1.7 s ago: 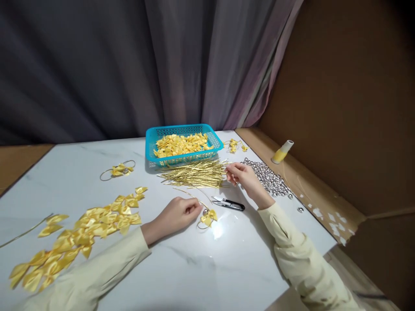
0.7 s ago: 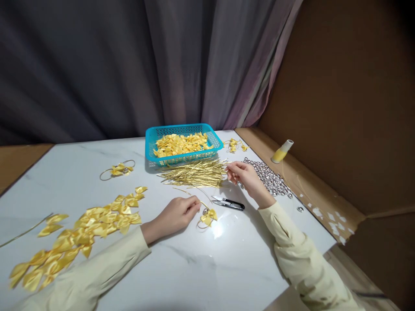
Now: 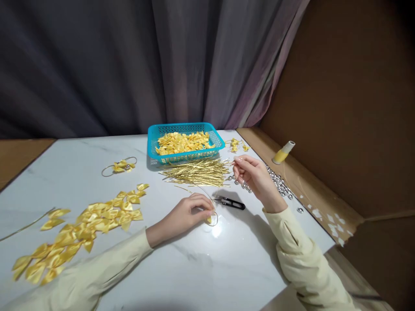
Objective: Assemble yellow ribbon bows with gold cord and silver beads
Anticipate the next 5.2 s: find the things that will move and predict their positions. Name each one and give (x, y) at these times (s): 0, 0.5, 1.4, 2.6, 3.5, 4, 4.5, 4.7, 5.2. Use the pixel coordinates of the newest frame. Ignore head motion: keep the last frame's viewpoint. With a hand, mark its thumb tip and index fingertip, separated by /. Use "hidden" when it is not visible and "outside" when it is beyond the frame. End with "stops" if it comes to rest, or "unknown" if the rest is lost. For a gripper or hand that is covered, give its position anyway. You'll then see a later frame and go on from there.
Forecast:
yellow ribbon bow with silver bead and gold loop: (209, 217) (208, 211) (195, 207) (194, 205) (193, 207) (194, 208) (188, 219) (190, 228) (190, 228)
black thread snips: (230, 203) (230, 203) (226, 203) (222, 197) (213, 201) (214, 200) (212, 200) (218, 196) (231, 203)
needle with thin yellow thread: (233, 162) (245, 158) hidden hidden hidden hidden hidden hidden hidden
left hand: (214, 212)/(214, 217) (211, 209)/(213, 216) (202, 185)/(207, 194) (196, 182)/(192, 195) (198, 186)/(201, 197) (198, 187)/(200, 198) (199, 187)/(202, 198) (187, 174)/(190, 182) (172, 213)/(160, 228)
right hand: (236, 158)/(234, 167) (247, 154)/(246, 162) (229, 210)/(229, 206) (215, 205)/(219, 210) (200, 207)/(202, 213) (199, 206)/(199, 210) (200, 205)/(202, 211) (213, 200)/(218, 205) (231, 203)/(230, 203)

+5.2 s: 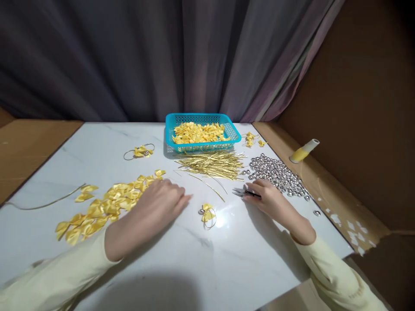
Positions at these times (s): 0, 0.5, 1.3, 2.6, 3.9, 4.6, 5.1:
yellow ribbon bow with silver bead and gold loop: (207, 213) (204, 208) (196, 169) (206, 175) (207, 183) stops
left hand: (189, 196)/(178, 209) (204, 210)/(204, 212) (194, 167)/(204, 172) (205, 173)/(214, 172) (205, 174)/(206, 183) (215, 186)/(214, 188) (209, 179)/(210, 186)
right hand: (245, 195)/(243, 194) (207, 208)/(201, 200) (206, 169)/(203, 155) (207, 177)/(216, 185) (209, 176)/(215, 177) (208, 185)/(216, 178) (218, 178)/(215, 173)

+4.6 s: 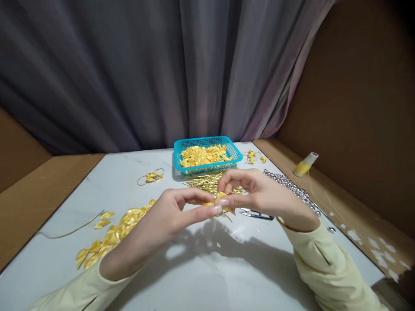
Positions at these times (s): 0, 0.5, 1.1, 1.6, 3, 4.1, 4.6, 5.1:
yellow ribbon bow with silver bead and gold loop: (218, 203) (217, 203) (217, 204) (210, 178) (210, 194) (158, 177) (154, 180) (154, 180)
left hand: (222, 206)/(221, 208) (217, 201)/(218, 207) (213, 199)/(211, 207) (204, 183)/(209, 203) (206, 196)/(206, 213) (156, 179)/(156, 179) unknown
right hand: (216, 206)/(222, 199) (223, 200)/(221, 195) (221, 203)/(223, 201) (226, 186)/(216, 185) (221, 211)/(224, 206) (264, 170)/(256, 167) unknown

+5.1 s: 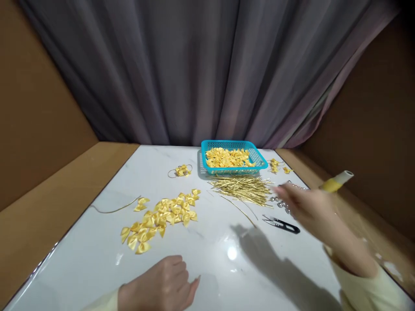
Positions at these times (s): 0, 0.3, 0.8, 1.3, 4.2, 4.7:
left hand: (197, 272)/(180, 298) (186, 269)/(174, 292) (184, 239)/(189, 247) (186, 235)/(193, 239) unknown
right hand: (274, 194)/(278, 200) (229, 204)/(230, 197) (235, 201)/(235, 196) (247, 198)/(242, 203) unknown

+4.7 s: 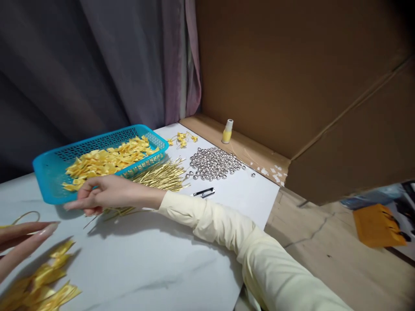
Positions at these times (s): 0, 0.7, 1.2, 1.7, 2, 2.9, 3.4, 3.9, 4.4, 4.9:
needle with thin yellow thread: (91, 219) (29, 278) (19, 279) outside (18, 306) (32, 277) (43, 270) (37, 265) outside (39, 237)
right hand: (68, 214)/(82, 206) (17, 286)/(53, 261) (70, 239)/(78, 231) (95, 227)/(94, 217) (33, 305)/(21, 296) (37, 258)/(35, 235) (67, 264)/(66, 272) (70, 251)/(46, 285) (2, 263)/outside (77, 241)/(69, 271)

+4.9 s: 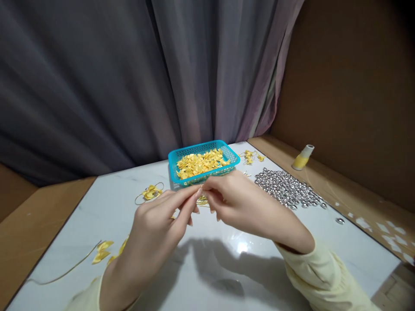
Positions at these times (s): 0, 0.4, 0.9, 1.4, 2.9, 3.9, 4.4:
needle with thin yellow thread: (202, 188) (201, 194) (202, 201) (195, 195) (200, 210) (194, 196) (194, 184)
left hand: (194, 201)/(202, 192) (196, 201)/(198, 211) (195, 206)/(199, 217) (192, 192)/(196, 209) (198, 201)/(194, 220) (195, 194)/(202, 201) (193, 181)/(198, 194)
right hand: (216, 198)/(212, 212) (220, 205)/(214, 218) (219, 202)/(215, 214) (196, 197)/(197, 198) (210, 182)/(217, 194) (198, 200)/(207, 214) (198, 185)/(209, 202)

